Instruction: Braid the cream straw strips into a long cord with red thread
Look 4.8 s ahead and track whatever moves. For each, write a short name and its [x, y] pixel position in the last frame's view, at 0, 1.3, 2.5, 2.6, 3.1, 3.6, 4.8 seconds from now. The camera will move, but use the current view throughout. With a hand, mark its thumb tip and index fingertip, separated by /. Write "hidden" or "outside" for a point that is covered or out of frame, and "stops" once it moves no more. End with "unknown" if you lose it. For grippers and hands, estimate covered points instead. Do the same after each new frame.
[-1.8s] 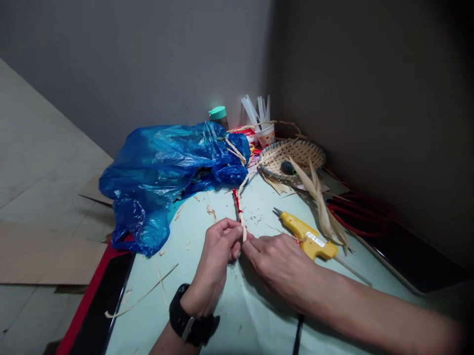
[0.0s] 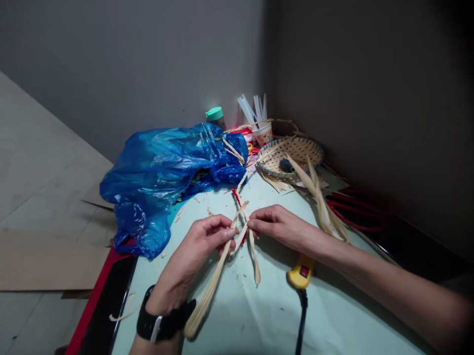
left hand: [239, 229]/[239, 234] [241, 242]/[248, 251] [253, 229]/[245, 235] [254, 231]/[244, 233] [249, 230]/[243, 230] [247, 232]/[242, 233] [263, 251]/[259, 241]

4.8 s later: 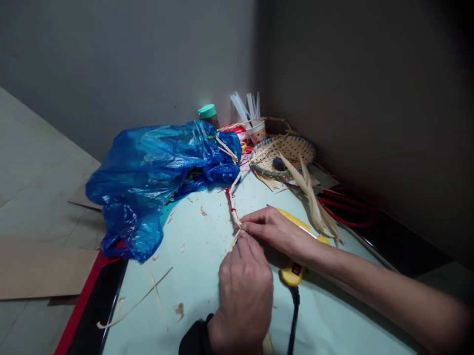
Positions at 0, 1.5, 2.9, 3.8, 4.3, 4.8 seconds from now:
left hand: [256, 250]/[253, 239] [238, 225]/[237, 243] [237, 243]/[242, 258] [251, 234]/[245, 237] [242, 235]/[245, 252] [242, 237]/[250, 242]
right hand: [241, 226]/[242, 241] [247, 241]/[241, 242] [242, 235]/[251, 253] [239, 229]/[242, 245] [258, 241]/[253, 238] [251, 262]/[242, 258]

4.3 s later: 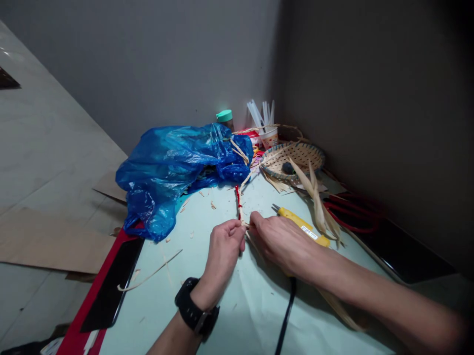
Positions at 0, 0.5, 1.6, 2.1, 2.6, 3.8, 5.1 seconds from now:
left hand: [247, 226]/[249, 240] [247, 226]/[254, 233] [233, 228]/[236, 240] [256, 249]/[256, 264] [252, 225]/[252, 226] [246, 231]/[245, 231] [249, 225]/[244, 232]
right hand: [261, 234]/[257, 231] [254, 251]/[246, 247] [244, 226]/[255, 243] [241, 227]/[249, 243] [244, 226]/[245, 243] [248, 229]/[255, 243] [250, 233]/[264, 253]

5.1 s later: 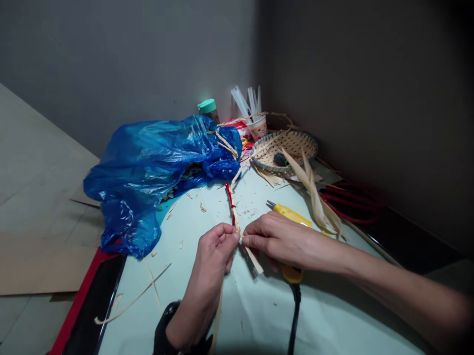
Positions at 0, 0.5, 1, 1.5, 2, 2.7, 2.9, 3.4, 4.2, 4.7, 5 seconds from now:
long cream straw strip: [314, 193] [314, 193] [315, 192] [319, 224] [315, 281] [316, 293] [317, 288] [320, 286] [312, 313] [317, 318] [315, 324]
left hand: [242, 230]/[239, 238] [242, 229]/[241, 237] [242, 229]/[241, 232] [241, 230]/[239, 234] [236, 228]/[234, 231] [237, 228]/[239, 230] [236, 229]/[238, 230] [236, 228]/[239, 227] stops
right hand: [245, 241]/[263, 262] [242, 242]/[260, 266] [312, 167]/[310, 166] [276, 197]/[276, 193] [241, 237]/[249, 254] [251, 243]/[256, 246] [244, 239]/[251, 244] [247, 230]/[255, 238] [262, 247]/[265, 250] [263, 249]/[264, 250] [260, 256]/[261, 253]

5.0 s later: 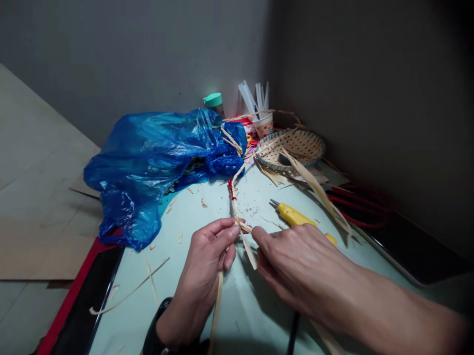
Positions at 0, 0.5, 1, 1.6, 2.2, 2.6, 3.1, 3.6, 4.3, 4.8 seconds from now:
braided cream straw cord with red thread: [235, 209] [234, 210] [234, 215] [234, 213] [235, 218] [232, 220] [233, 219] stops
long cream straw strip: [317, 327] [310, 323] [276, 306] [320, 354] [373, 326] [356, 338] [307, 315] [307, 312] [307, 311] [339, 310]
left hand: [241, 225]/[242, 223] [240, 223]/[241, 226] [241, 227]/[240, 228] [242, 231]/[245, 227] [243, 237]/[235, 230] [236, 240]/[236, 238] [230, 241]/[238, 243] [246, 264]/[252, 247] [246, 235]/[251, 230] [247, 231]/[245, 239]
right hand: [262, 255]/[263, 252] [257, 257]/[263, 258] [258, 239]/[268, 249] [252, 260]/[239, 257] [240, 244]/[243, 258] [248, 247]/[250, 253] [239, 234]/[256, 251] [241, 234]/[247, 255] [246, 235]/[244, 236] [248, 245]/[243, 236]

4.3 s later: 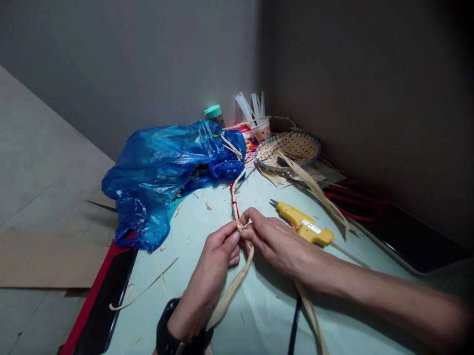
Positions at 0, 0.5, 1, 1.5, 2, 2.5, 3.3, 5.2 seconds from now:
long cream straw strip: [305, 298] [334, 295] [331, 280] [341, 270] [327, 263] [320, 273] [321, 279] [363, 350]
left hand: [247, 231]/[252, 227] [248, 227]/[247, 236] [245, 224]/[246, 232] [245, 228]/[250, 230] [244, 228]/[248, 226] [242, 228]/[247, 224] [240, 228]/[246, 221] [244, 231]/[244, 237]
right hand: [247, 232]/[246, 233] [250, 241]/[245, 233] [256, 230]/[258, 237] [258, 226]/[265, 231] [263, 207]/[263, 222] [249, 222]/[254, 230] [244, 225]/[252, 232] [251, 249]/[247, 246]

